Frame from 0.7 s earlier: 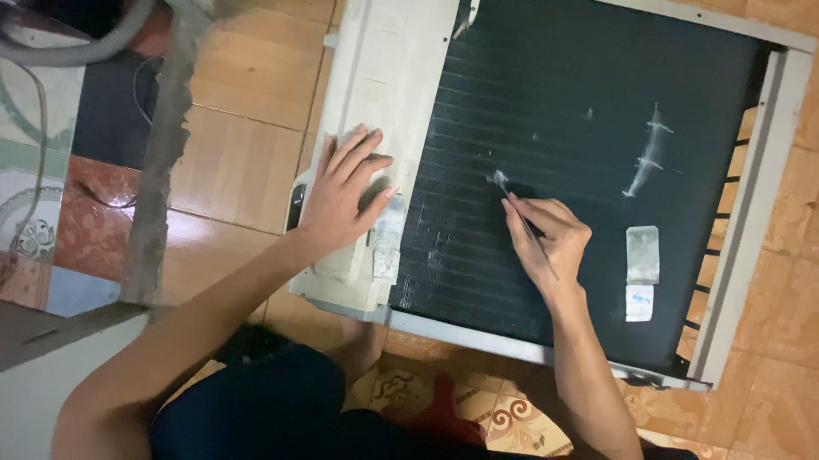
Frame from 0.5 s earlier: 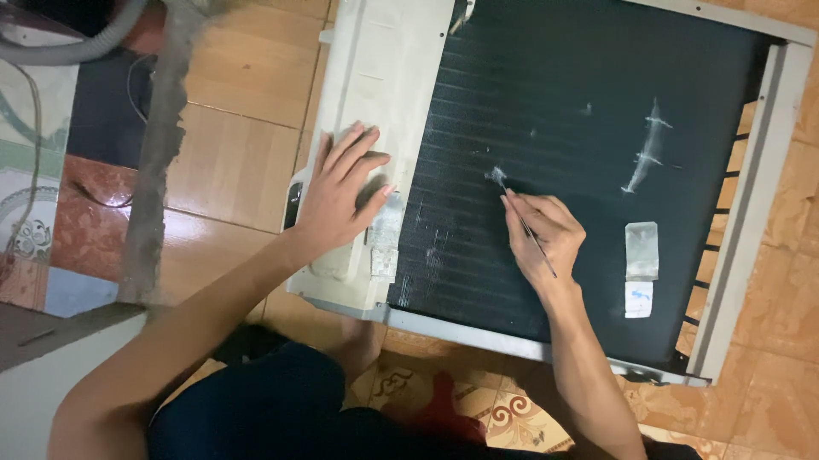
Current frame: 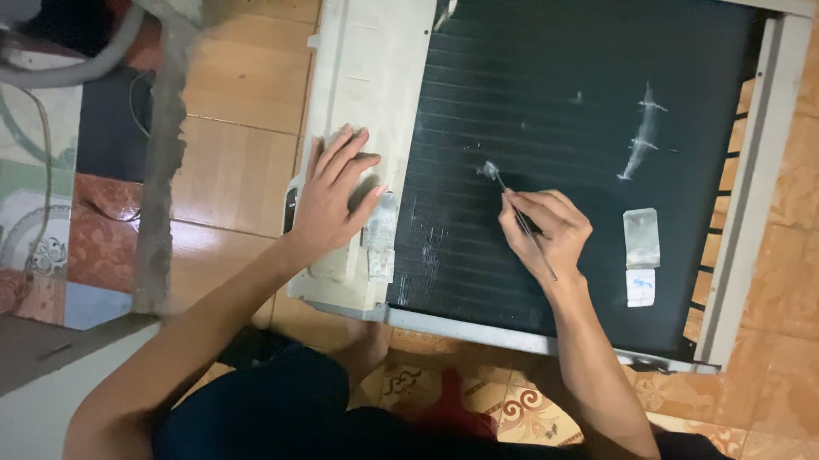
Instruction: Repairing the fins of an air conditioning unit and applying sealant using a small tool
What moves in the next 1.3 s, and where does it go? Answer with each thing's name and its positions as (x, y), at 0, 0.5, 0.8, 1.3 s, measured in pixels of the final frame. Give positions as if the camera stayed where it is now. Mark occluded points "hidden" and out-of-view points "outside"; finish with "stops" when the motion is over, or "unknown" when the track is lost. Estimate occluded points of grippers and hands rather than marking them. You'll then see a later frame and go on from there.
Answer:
thin metal tool: (525, 226) (517, 230) (507, 227) (509, 229)

